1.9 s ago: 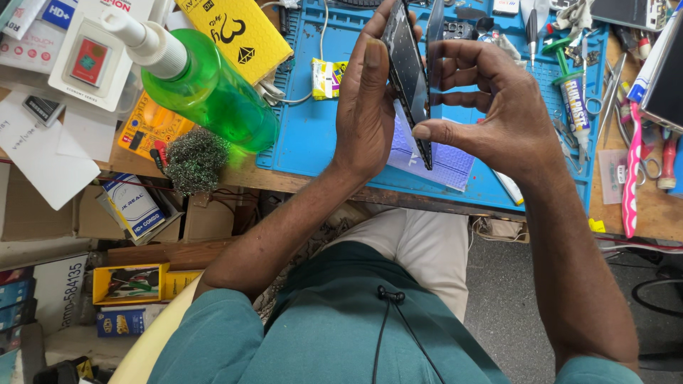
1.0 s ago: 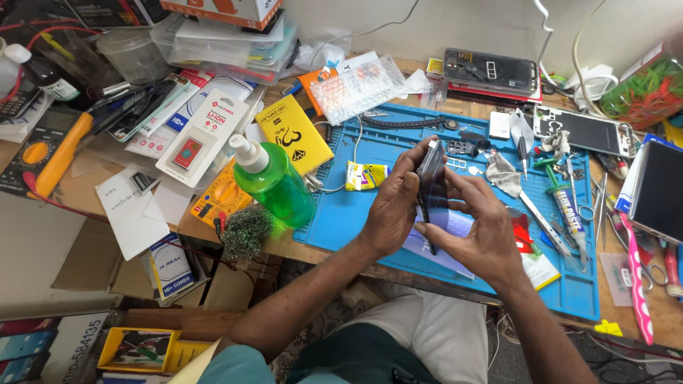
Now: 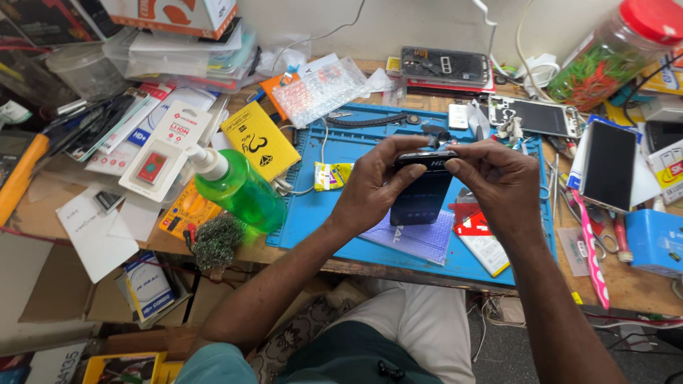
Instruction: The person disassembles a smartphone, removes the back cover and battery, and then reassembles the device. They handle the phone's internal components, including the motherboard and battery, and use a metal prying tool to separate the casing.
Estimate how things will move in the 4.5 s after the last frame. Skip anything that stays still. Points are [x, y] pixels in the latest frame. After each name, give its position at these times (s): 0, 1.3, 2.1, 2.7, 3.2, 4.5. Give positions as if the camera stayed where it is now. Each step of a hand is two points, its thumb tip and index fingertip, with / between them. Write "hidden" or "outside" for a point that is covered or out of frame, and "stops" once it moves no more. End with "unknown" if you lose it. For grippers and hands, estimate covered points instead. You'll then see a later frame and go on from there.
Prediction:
smartphone body with exposed internals: [422, 188] [431, 172] [418, 176] [413, 168] [408, 171] [384, 225]
black replacement display panel: [422, 192] [431, 172] [418, 176] [413, 168] [408, 171] hidden
left hand: [421, 168]/[427, 146] [413, 135]/[420, 103] [406, 164]/[393, 127] [397, 175]/[384, 121] [397, 181]/[378, 127] [351, 234]/[359, 185]
right hand: [449, 163]/[450, 149] [446, 182]/[457, 189] [435, 205]/[434, 184] [428, 213]/[423, 189] [425, 210]/[421, 187] [411, 267]/[403, 233]

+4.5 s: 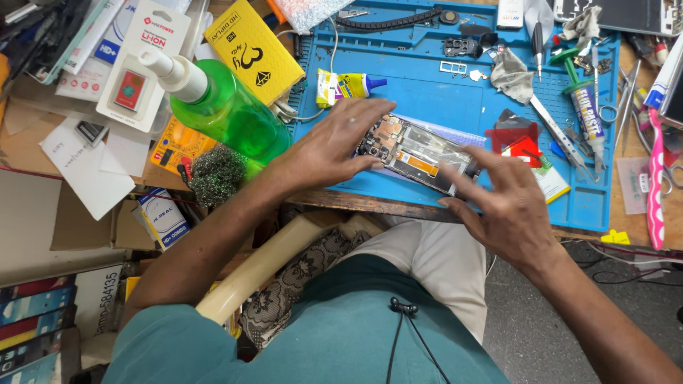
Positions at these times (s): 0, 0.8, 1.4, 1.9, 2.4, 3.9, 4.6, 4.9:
smartphone body with exposed internals: [418, 155] [407, 150] [398, 150] [389, 148] [391, 148] [390, 144] stops
left hand: [376, 164]/[390, 101] [367, 186]/[375, 135] [360, 187]/[372, 144] [360, 186]/[369, 145] [361, 183]/[369, 144] [367, 190]/[375, 148] [367, 191]/[373, 145] [369, 192]/[368, 145]
right hand: [446, 205]/[443, 166] [421, 183]/[421, 133] [399, 180]/[389, 145] [397, 183]/[385, 152] [402, 183]/[388, 148] [405, 185]/[390, 146] [411, 176]/[394, 152] [408, 179]/[386, 149]

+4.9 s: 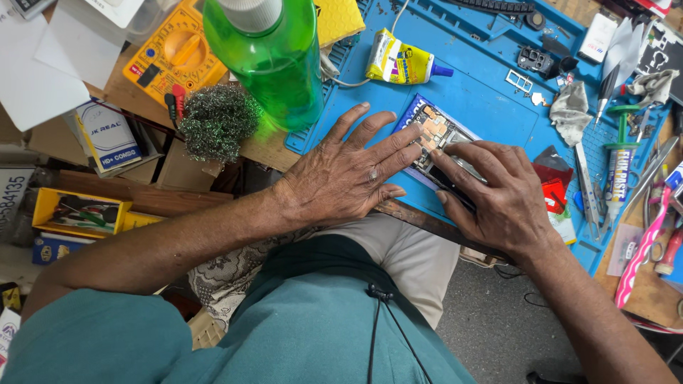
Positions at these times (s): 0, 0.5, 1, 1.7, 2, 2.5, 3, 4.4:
smartphone body with exposed internals: [446, 149] [443, 144] [456, 164] [501, 183] [500, 197] [495, 194] [495, 186] [488, 186]
left hand: [401, 196]/[419, 145] [401, 194]/[414, 147] [410, 184]/[431, 136] [482, 146]/[491, 133] [495, 152]/[500, 145] [488, 144]/[496, 139] [492, 162]/[502, 130] [477, 155]/[495, 126]
right hand: [443, 193]/[436, 155] [435, 188]/[435, 162] [453, 202]/[480, 133] [489, 205]/[573, 143] [499, 170]/[512, 132] [491, 166]/[513, 125] [493, 161]/[540, 112] [518, 187]/[532, 184]

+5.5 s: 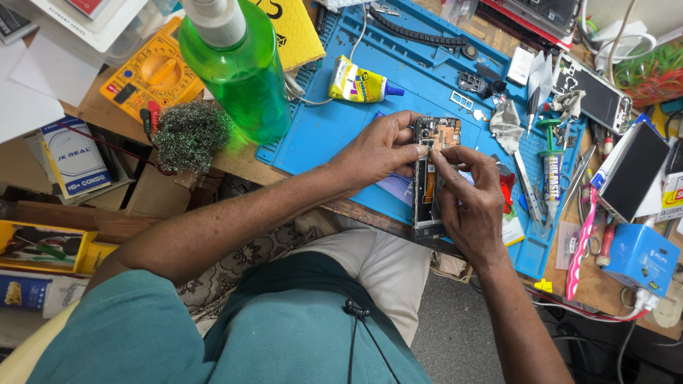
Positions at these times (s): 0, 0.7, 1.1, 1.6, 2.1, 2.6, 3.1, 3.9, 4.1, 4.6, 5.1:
smartphone body with exposed internals: [435, 176] [431, 175] [431, 175] [433, 178] [434, 157] [449, 163] [462, 152] [471, 139] [454, 144] [434, 160] [430, 172]
left hand: [424, 149]/[435, 126] [422, 149]/[435, 129] [421, 149]/[433, 129] [422, 156]/[434, 131] [427, 146]/[427, 110] [442, 153]/[444, 113] [454, 148]/[456, 105] [464, 158]/[457, 111] [442, 149]/[439, 98] [403, 145]/[385, 69] [402, 178]/[412, 174]
right hand: [449, 184]/[432, 152] [444, 178]/[429, 154] [448, 172]/[434, 146] [440, 164]/[436, 152] [474, 165]/[478, 152] [467, 163]/[473, 152] [464, 183]/[498, 158] [449, 180]/[455, 168] [447, 209]/[450, 180] [460, 176]/[452, 150] [428, 209]/[432, 193]

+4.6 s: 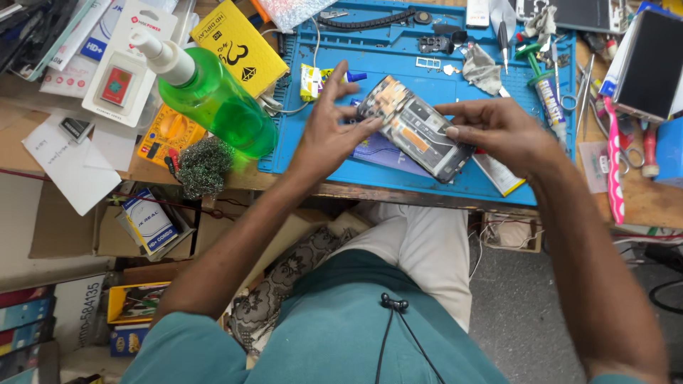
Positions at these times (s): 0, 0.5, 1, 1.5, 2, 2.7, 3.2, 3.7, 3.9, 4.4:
smartphone body with exposed internals: [416, 128] [413, 139] [414, 139] [406, 135] [393, 131] [401, 137] [407, 140] [419, 142] [421, 140] [420, 148]
left hand: [377, 124]/[340, 64] [389, 155]/[396, 148] [383, 160]/[396, 145] [382, 155]/[389, 147] [372, 160]/[385, 145] [373, 159]/[385, 146] [378, 157]/[385, 149] [404, 117]/[405, 116] [404, 121]/[398, 121] [408, 118]/[406, 119]
right hand: [448, 134]/[436, 112] [426, 176]/[424, 159] [427, 174]/[432, 168] [428, 158]/[417, 153] [402, 144]/[390, 126] [415, 120]/[415, 112] [423, 106]/[419, 102] [452, 139]/[453, 138] [456, 142]/[460, 142] [453, 131]/[455, 128]

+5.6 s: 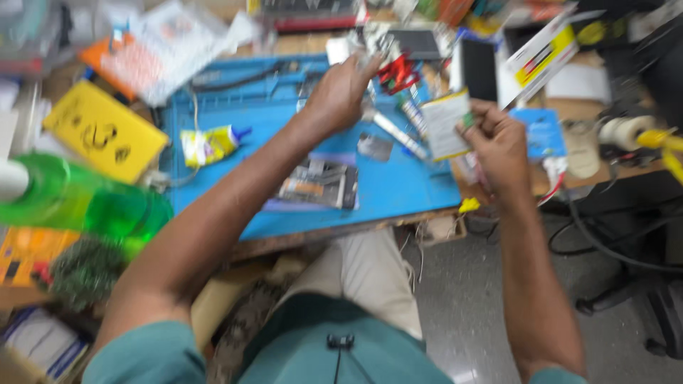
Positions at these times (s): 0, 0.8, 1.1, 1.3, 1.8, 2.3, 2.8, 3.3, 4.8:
smartphone body with exposed internals: [312, 182] [312, 182] [294, 183] [294, 182] [294, 188] [293, 186] [283, 184] [264, 183] [257, 180]
white phone battery with yellow edges: [448, 126] [347, 137] [272, 175] [275, 178] [267, 196] [248, 195] [245, 196] [190, 215] [141, 210]
red plastic film: [398, 75] [382, 74] stops
left hand: [363, 87]/[384, 57] [290, 188]/[299, 171] [278, 225]/[290, 202] [280, 233]/[289, 203] [273, 214]/[258, 167] [276, 211]/[262, 172] [265, 210]/[250, 166] [226, 216]/[235, 186] [192, 194]/[191, 166]
right hand: [456, 123]/[455, 102] [392, 111]/[388, 108] [306, 151]/[301, 147] [305, 158]/[303, 154] [304, 175]/[307, 168] [302, 191]/[297, 158] [301, 208]/[295, 178] [263, 208]/[251, 174] [260, 196]/[238, 139]

